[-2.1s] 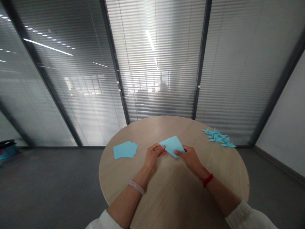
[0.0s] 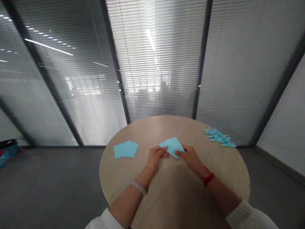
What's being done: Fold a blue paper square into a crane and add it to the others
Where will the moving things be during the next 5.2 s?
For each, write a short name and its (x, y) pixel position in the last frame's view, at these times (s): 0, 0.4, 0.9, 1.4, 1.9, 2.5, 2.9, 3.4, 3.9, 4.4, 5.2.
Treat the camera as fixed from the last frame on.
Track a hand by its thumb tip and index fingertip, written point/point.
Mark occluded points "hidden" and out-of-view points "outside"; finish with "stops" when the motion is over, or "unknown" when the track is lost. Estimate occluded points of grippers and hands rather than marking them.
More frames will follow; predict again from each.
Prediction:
left hand: (169, 147)/(168, 151) (171, 150)/(170, 154) (173, 152)/(164, 159) (172, 151)/(167, 158) (173, 153)/(170, 158) (176, 154)/(174, 161) (175, 155)/(175, 163) (173, 151)/(169, 158) (169, 147)/(166, 153) (163, 143)/(164, 148) (168, 146)/(170, 148)

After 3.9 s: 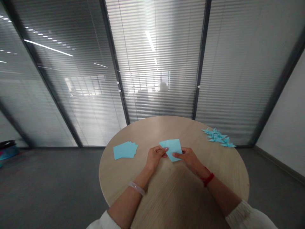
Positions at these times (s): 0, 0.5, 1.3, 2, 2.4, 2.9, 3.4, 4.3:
partly folded blue paper: (173, 149) (172, 150) (171, 149) (170, 156) (168, 156) (167, 156) (168, 157) (169, 160)
left hand: (168, 148)/(166, 154) (163, 144)/(163, 149) (167, 147)/(169, 149) (166, 147)/(169, 149) (164, 147)/(165, 151) (166, 148)/(167, 149) stops
right hand: (172, 154)/(172, 153) (172, 156)/(171, 154) (172, 155)/(170, 154) (175, 150)/(171, 146) (173, 155)/(167, 151) (173, 156)/(166, 152) (171, 153)/(170, 155) (169, 157)/(172, 160)

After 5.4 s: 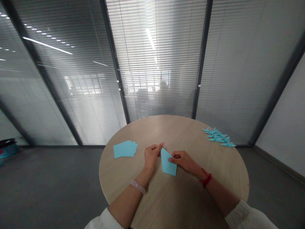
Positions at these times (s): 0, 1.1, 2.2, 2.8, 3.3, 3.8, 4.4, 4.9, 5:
left hand: (164, 143)/(164, 150) (168, 146)/(167, 149) (163, 143)/(164, 150) (168, 146)/(165, 154) (172, 149)/(166, 155) (171, 149)/(164, 155) (168, 147)/(165, 151) (170, 150)/(167, 154) (171, 150)/(167, 153)

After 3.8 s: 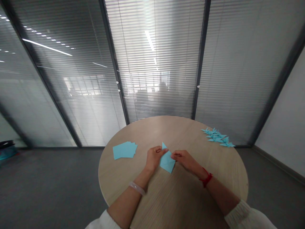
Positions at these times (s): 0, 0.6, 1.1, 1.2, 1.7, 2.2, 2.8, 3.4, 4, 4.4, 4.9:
left hand: (171, 149)/(163, 156) (167, 148)/(164, 152) (170, 151)/(166, 155) (170, 151)/(166, 154) (169, 150)/(166, 152) (171, 151)/(169, 154) (169, 148)/(168, 152) (167, 146)/(166, 151) (165, 144)/(165, 148) (168, 147)/(167, 151) (168, 147)/(165, 153)

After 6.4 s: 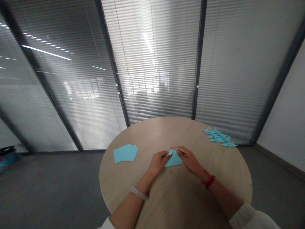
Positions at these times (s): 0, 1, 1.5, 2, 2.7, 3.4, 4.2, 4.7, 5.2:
partly folded blue paper: (174, 159) (167, 156) (167, 152) (166, 151) (166, 150) (169, 148) (170, 147) (173, 150) (174, 151)
left hand: (172, 155)/(171, 160) (169, 155)/(169, 152) (165, 150)/(165, 150) (166, 151)/(166, 152) (162, 147)/(164, 150) (168, 149)/(169, 151) (173, 155)/(168, 149) (172, 154)/(167, 142) (168, 153)/(167, 154)
right hand: (177, 151)/(171, 148) (175, 161)/(166, 156) (174, 157)/(173, 160) (174, 158)/(170, 158) (171, 161)/(170, 163) (172, 155)/(173, 158) (173, 153)/(176, 156) (172, 156)/(174, 148) (173, 155)/(175, 147)

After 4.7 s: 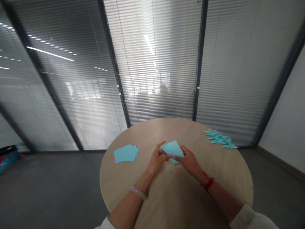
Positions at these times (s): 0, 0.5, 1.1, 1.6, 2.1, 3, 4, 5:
left hand: (172, 155)/(167, 143) (169, 154)/(168, 155) (167, 155)/(165, 154) (168, 156)/(163, 151) (170, 153)/(163, 143) (166, 148)/(166, 149) (164, 147)/(166, 148) (163, 147)/(164, 149)

